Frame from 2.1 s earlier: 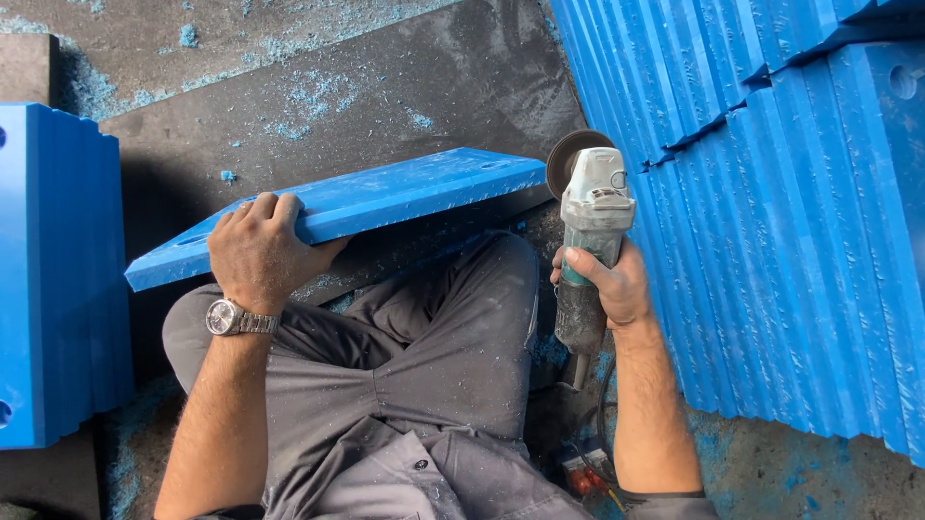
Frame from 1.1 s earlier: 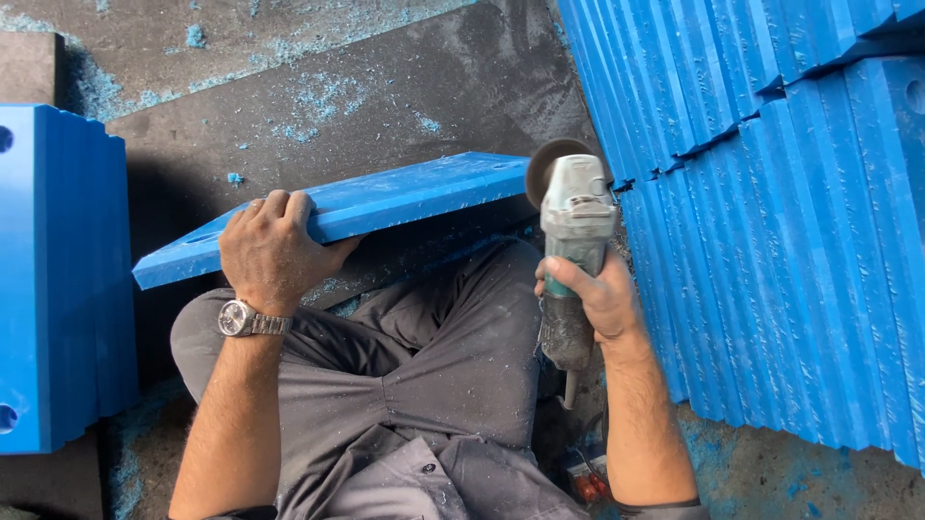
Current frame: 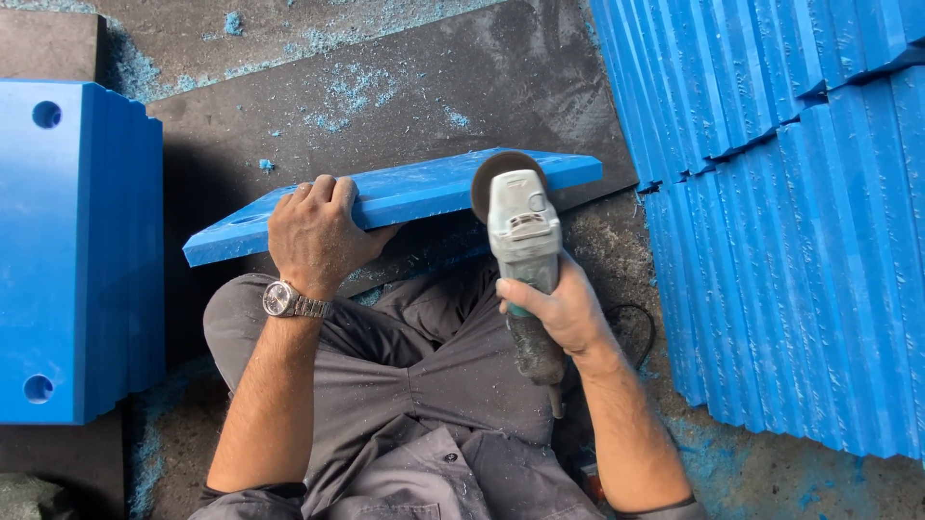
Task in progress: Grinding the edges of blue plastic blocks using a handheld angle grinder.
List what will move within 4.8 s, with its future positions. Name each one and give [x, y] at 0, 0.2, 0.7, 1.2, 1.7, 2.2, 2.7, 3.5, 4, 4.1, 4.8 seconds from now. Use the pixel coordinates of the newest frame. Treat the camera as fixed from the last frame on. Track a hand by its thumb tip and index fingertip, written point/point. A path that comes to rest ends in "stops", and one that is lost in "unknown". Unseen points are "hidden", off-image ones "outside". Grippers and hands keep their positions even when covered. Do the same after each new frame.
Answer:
angle grinder: [525, 260] [601, 253] [512, 260] [432, 282] [450, 277] [446, 283] [307, 311] [334, 320] [299, 344] [299, 354] [475, 321]
blue plastic block with corner holes: [397, 195] [396, 193] [406, 190] [391, 198] [383, 197] [379, 204] [376, 205] [378, 207] [374, 205] [372, 204] [390, 207]
left hand: [397, 222]/[347, 200] [402, 221]/[347, 199] [346, 224]/[304, 196] [283, 232]/[195, 211] [289, 245]/[225, 221] [282, 243]/[219, 221] [271, 237]/[216, 219] [271, 239]/[221, 223] [271, 240]/[217, 222] [272, 241]/[219, 224] [289, 254]/[236, 231]
right hand: [507, 287]/[512, 262] [577, 264]/[572, 250] [492, 280]/[496, 266] [414, 308]/[424, 276] [426, 307]/[435, 279] [417, 312]/[426, 285] [289, 349]/[306, 295] [304, 358]/[326, 310] [267, 384]/[287, 332] [271, 388]/[293, 337] [466, 326]/[461, 304]

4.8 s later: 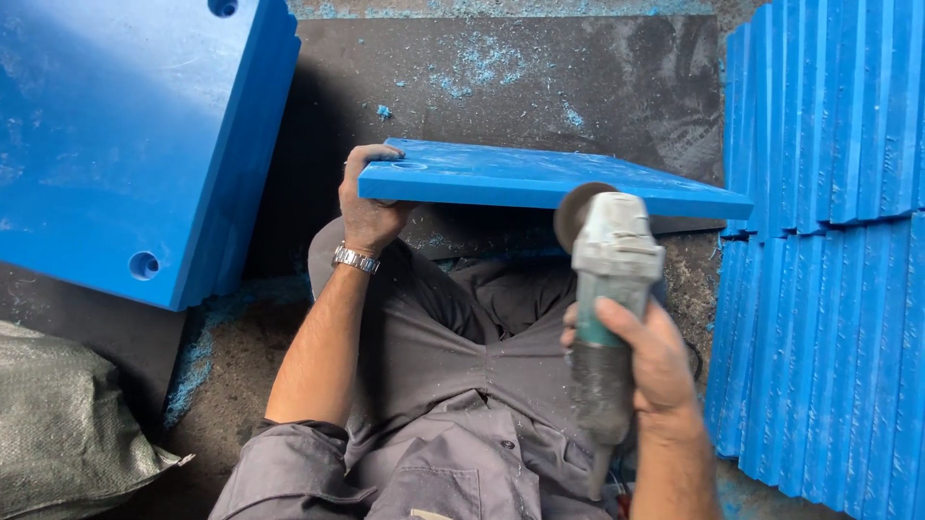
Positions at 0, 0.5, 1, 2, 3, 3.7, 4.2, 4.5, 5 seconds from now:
angle grinder: [608, 303] [788, 343] [772, 348] [805, 332] [822, 291] [796, 287] [782, 288] [733, 281] [664, 270]
blue plastic block with corner holes: [538, 179] [539, 184] [633, 87] [669, 133] [588, 169] stops
left hand: [425, 193]/[397, 156] [431, 194]/[403, 154] [589, 44]/outside [590, 137]/[589, 78] [504, 193]/[475, 153] stops
right hand: [607, 303]/[590, 285] [813, 329]/[777, 307] [791, 343]/[756, 327] [802, 343]/[780, 310] [802, 309]/[786, 274] [769, 302]/[761, 278] [752, 306]/[742, 282] [707, 306]/[701, 285] [646, 304]/[653, 265]

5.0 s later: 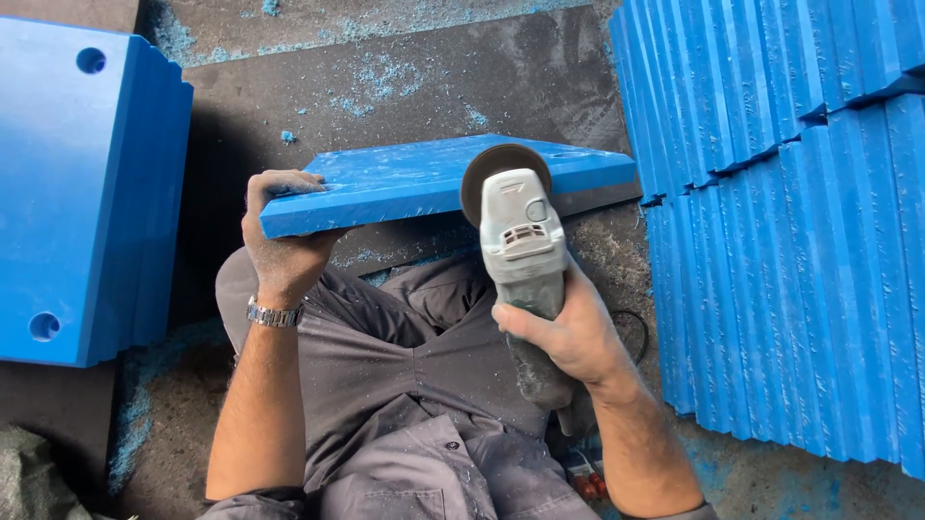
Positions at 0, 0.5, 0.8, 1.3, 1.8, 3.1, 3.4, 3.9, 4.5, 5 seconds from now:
angle grinder: [523, 272] [541, 283] [473, 288] [390, 305] [413, 299] [448, 325] [336, 347] [615, 313] [680, 331] [628, 275]
blue plastic block with corner holes: [441, 176] [431, 175] [420, 179] [428, 179] [414, 177] [426, 174] [431, 176] [440, 191] [451, 154] [426, 125]
left hand: [362, 219]/[305, 186] [358, 221]/[301, 186] [349, 219]/[290, 187] [344, 213]/[291, 184] [338, 217]/[294, 189] [345, 218]/[305, 187] [343, 222]/[299, 188] [351, 227]/[307, 197] [356, 176]/[273, 166] [307, 165]/[274, 138]
right hand: [507, 311]/[517, 267] [512, 311]/[519, 275] [459, 326]/[468, 280] [391, 346]/[405, 279] [404, 344]/[416, 290] [438, 360]/[440, 317] [330, 378]/[343, 319] [612, 315]/[594, 289] [667, 342]/[674, 316] [598, 309]/[642, 283]

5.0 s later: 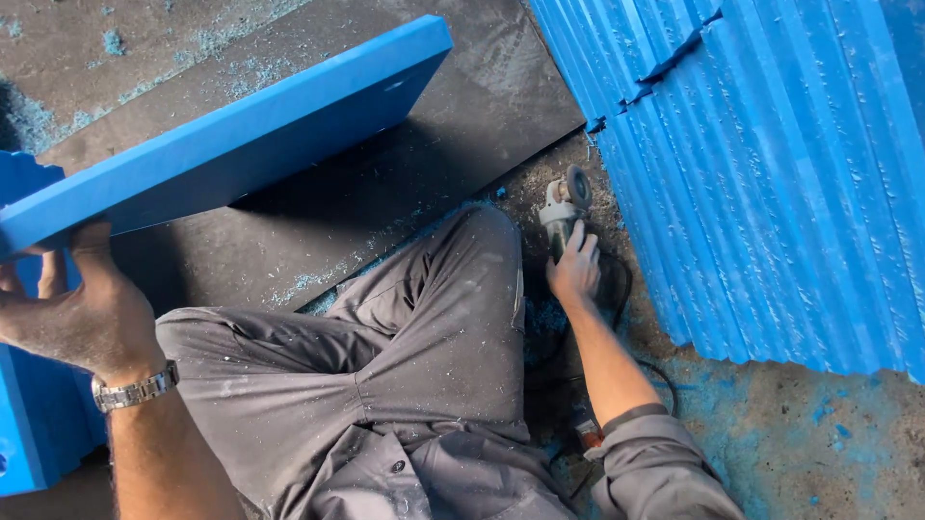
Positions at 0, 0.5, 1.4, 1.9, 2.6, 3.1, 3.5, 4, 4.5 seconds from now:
angle grinder: [565, 220] [549, 231] [521, 233] [500, 235] stops
blue plastic block with corner holes: [238, 152] [242, 150] [344, 210] [288, 260] outside outside outside outside outside
left hand: [105, 247]/[32, 240] [82, 260]/[93, 246] [212, 322]/[149, 338] [149, 405]/[132, 362] outside outside outside outside [227, 296]/[218, 276]
right hand: [548, 262]/[584, 222] [534, 265]/[561, 233] [524, 148]/[489, 160] [447, 209]/[425, 209] [94, 347]/[82, 317] [5, 360]/[84, 366] outside/[61, 392] outside/[41, 387] [303, 266]/[322, 262]

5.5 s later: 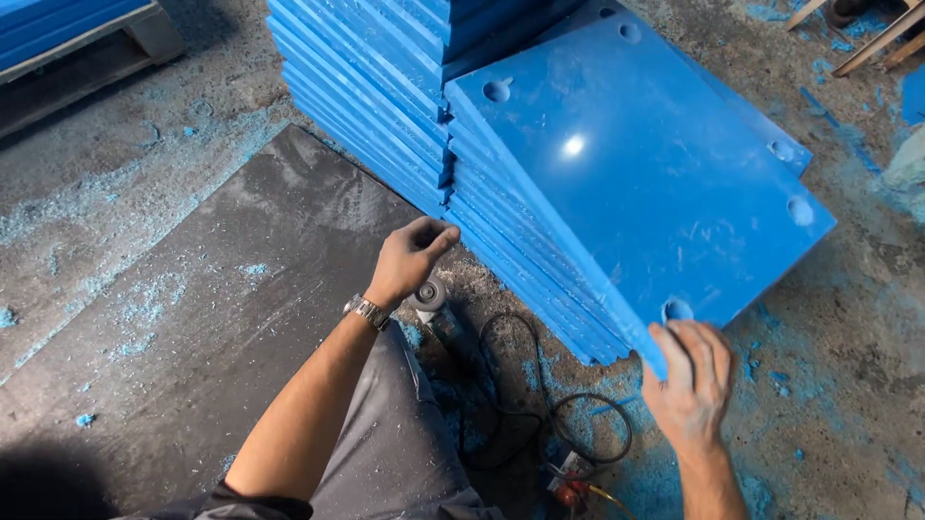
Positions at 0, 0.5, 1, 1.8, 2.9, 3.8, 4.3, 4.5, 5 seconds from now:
angle grinder: [445, 324] [445, 324] [445, 324] [445, 324] [459, 326] [358, 292] stops
blue plastic block with corner holes: [636, 181] [609, 267] [399, 344] [160, 409] [144, 384] [143, 398] [150, 395] stops
left hand: [454, 232]/[453, 233] [363, 109]/[399, 85] outside/[25, 387] outside [195, 365]/[145, 371] [199, 372]/[150, 378] [203, 379]/[157, 381] stops
right hand: [648, 349]/[658, 327] [698, 430]/[749, 417] unknown

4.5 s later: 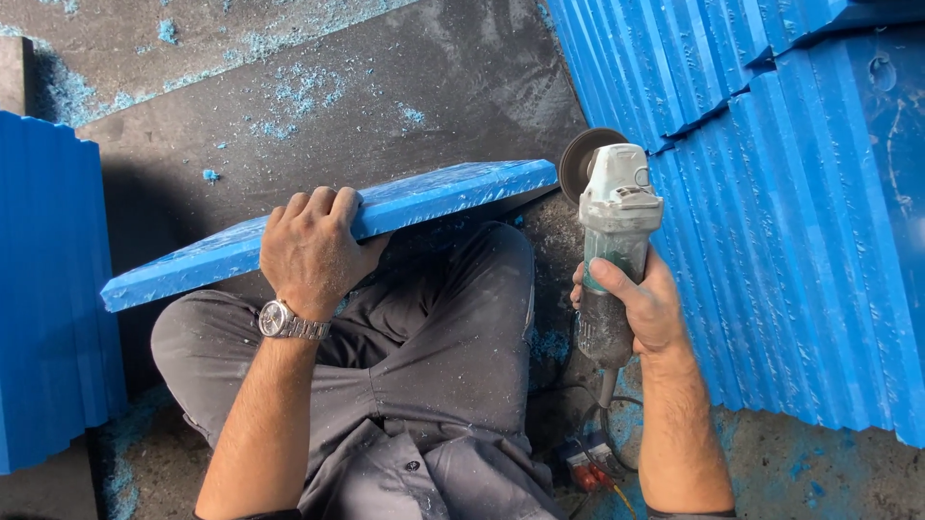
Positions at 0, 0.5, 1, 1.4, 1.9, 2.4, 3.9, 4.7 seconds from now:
angle grinder: [611, 243] [607, 243] [589, 250] [592, 247] [580, 250] [563, 256] [494, 291] [384, 316]
blue plastic block with corner holes: [335, 222] [332, 223] [333, 224] [338, 222] [338, 223] [338, 223] [350, 240] [336, 220]
left hand: [385, 232]/[346, 211] [385, 234]/[347, 214] [384, 233]/[349, 213] [386, 233]/[355, 205] [386, 233]/[357, 202] [386, 227]/[356, 203] [263, 280]/[169, 271] [245, 270]/[162, 261]
right hand: [596, 265]/[599, 234] [592, 267]/[594, 237] [572, 273]/[577, 247] [570, 267]/[577, 240] [559, 269]/[565, 245] [544, 276]/[550, 254] [491, 314]/[493, 277] [390, 338]/[403, 296]

